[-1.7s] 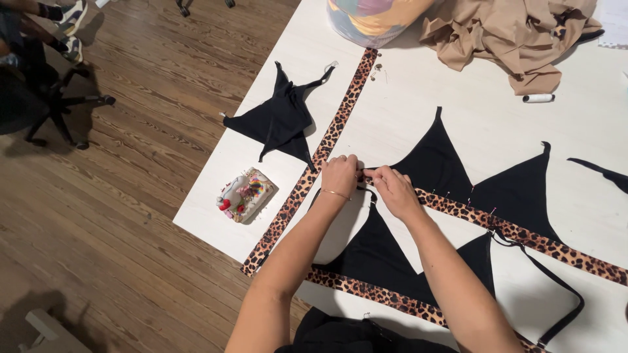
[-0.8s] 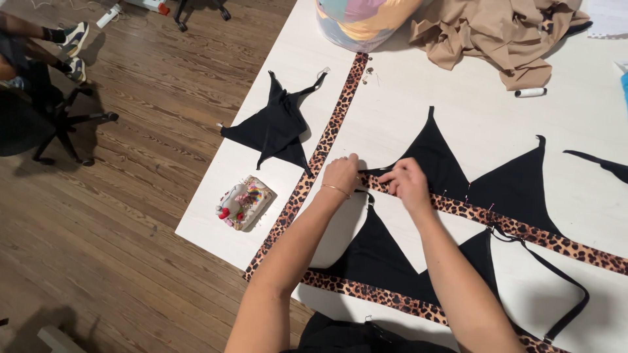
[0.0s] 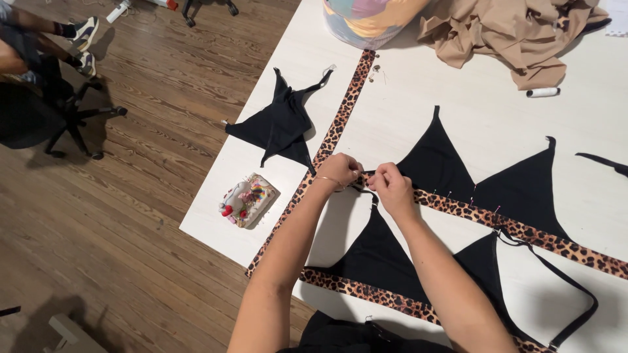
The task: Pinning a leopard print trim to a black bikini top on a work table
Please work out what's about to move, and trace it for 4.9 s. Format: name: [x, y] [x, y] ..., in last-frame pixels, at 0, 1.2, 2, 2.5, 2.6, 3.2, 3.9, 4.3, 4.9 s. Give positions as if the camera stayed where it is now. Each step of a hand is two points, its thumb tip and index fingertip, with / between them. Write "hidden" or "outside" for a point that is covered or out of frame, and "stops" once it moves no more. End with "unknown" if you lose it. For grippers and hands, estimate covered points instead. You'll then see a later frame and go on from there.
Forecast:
leopard print trim strip: [477, 215] [476, 215] [475, 215] [473, 215] [473, 214] [472, 216] [470, 222] [444, 217] [444, 217]
left hand: [359, 174]/[361, 173] [359, 178]/[363, 174] [359, 177]/[361, 174] [361, 175]/[356, 173] [360, 175]/[353, 172] [342, 175]/[342, 163] [384, 214]/[374, 190] [297, 236]/[290, 223] [283, 233]/[274, 217]
right hand: [375, 175]/[375, 178] [375, 169]/[373, 172] [383, 172]/[375, 168] [379, 190]/[368, 181] [377, 191]/[368, 183] [417, 201]/[406, 192] [375, 191]/[367, 186] [265, 209]/[259, 205] [278, 190]/[276, 188]

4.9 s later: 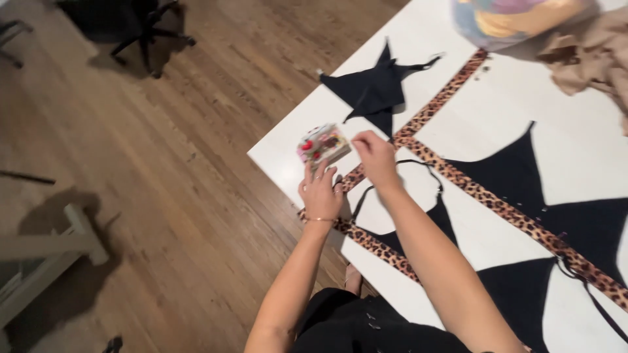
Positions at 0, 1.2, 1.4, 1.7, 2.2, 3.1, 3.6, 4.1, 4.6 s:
leopard print trim strip: [516, 218] [544, 225] [543, 225] [542, 224] [542, 226] [537, 227] stops
left hand: [343, 186]/[340, 169] [467, 211]/[468, 185] [468, 213]/[470, 185] [472, 211]/[476, 184] stops
right hand: [359, 142]/[358, 140] [494, 175]/[490, 174] [504, 172]/[500, 171] [510, 170]/[507, 169] [491, 175]/[487, 172] [477, 170]/[477, 172] [478, 173]/[477, 177] [471, 172]/[471, 175] [484, 171]/[481, 160]

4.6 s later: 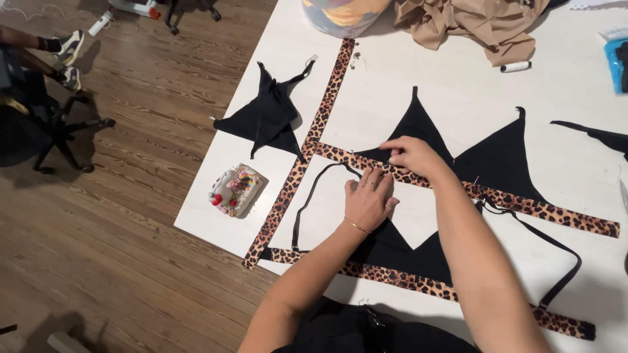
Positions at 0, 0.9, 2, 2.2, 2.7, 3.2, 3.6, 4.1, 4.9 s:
leopard print trim strip: [457, 186] [400, 174] [403, 169] [412, 173] [412, 173] [412, 173] [412, 173] [412, 173] [403, 177]
black bikini top without straps: [454, 167] [411, 158] stops
left hand: [398, 200]/[391, 174] [363, 178]/[350, 151] [422, 221]/[410, 195] [350, 221]/[341, 204] [243, 225]/[196, 209] [246, 218]/[212, 200] [246, 218]/[212, 200] [311, 214]/[311, 206] [414, 217]/[419, 207]
right hand: [392, 157]/[385, 147] [474, 221]/[482, 202] [463, 217]/[463, 210] [389, 219]/[386, 217] [252, 210]/[243, 204] [234, 218]/[235, 208] [235, 211]/[238, 209] [310, 211]/[313, 209] [538, 249]/[541, 249]

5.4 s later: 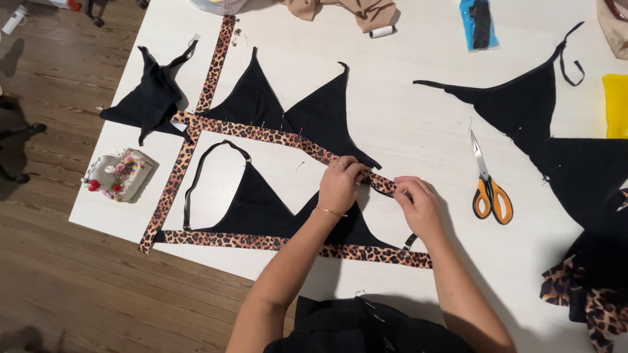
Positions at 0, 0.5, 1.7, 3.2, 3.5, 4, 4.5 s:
left hand: [362, 178]/[365, 172] [325, 173]/[325, 166] [337, 168]/[341, 153] [365, 163]/[380, 155] [372, 161]/[380, 155] [380, 163]/[381, 156] [380, 164]/[382, 158]
right hand: [397, 194]/[399, 194] [391, 191]/[391, 195] [408, 168]/[410, 170] [391, 191]/[398, 194] [398, 184]/[404, 188] [396, 179]/[400, 178] [395, 180]/[394, 180]

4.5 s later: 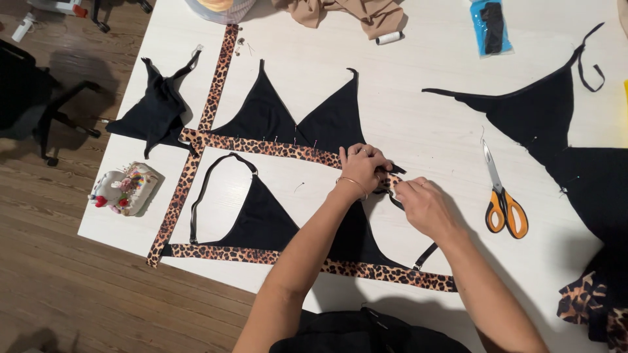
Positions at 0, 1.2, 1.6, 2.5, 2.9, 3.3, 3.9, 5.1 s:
left hand: [384, 176]/[386, 170] [384, 173]/[386, 165] [388, 170]/[387, 166] [388, 165]/[386, 163] [376, 168]/[380, 160] [344, 152]/[320, 130] [383, 179]/[395, 169] [392, 182]/[399, 171]
right hand: [399, 194]/[399, 194] [402, 198]/[404, 198] [406, 187]/[411, 188] [407, 174]/[413, 178] [397, 185]/[402, 188] [397, 184]/[401, 185] [402, 189]/[407, 190] [427, 169]/[426, 175]

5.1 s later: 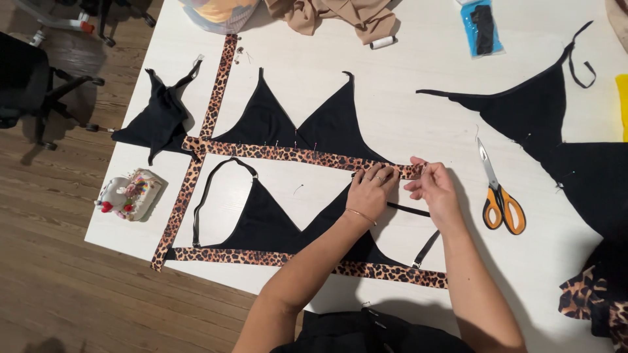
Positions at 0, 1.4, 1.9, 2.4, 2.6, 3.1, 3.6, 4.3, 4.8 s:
left hand: [392, 184]/[398, 173] [384, 183]/[395, 174] [383, 180]/[394, 174] [388, 183]/[399, 171] [389, 183]/[399, 170] [389, 184]/[400, 171] [390, 191]/[400, 173] [401, 198]/[401, 176] [401, 201]/[400, 175]
right hand: [425, 170]/[425, 176] [421, 186]/[415, 193] [438, 169]/[432, 175] [424, 160]/[427, 158] [409, 159]/[408, 158] [401, 162]/[400, 161] [398, 161]/[401, 168] [395, 161]/[399, 165] [410, 155]/[407, 147]

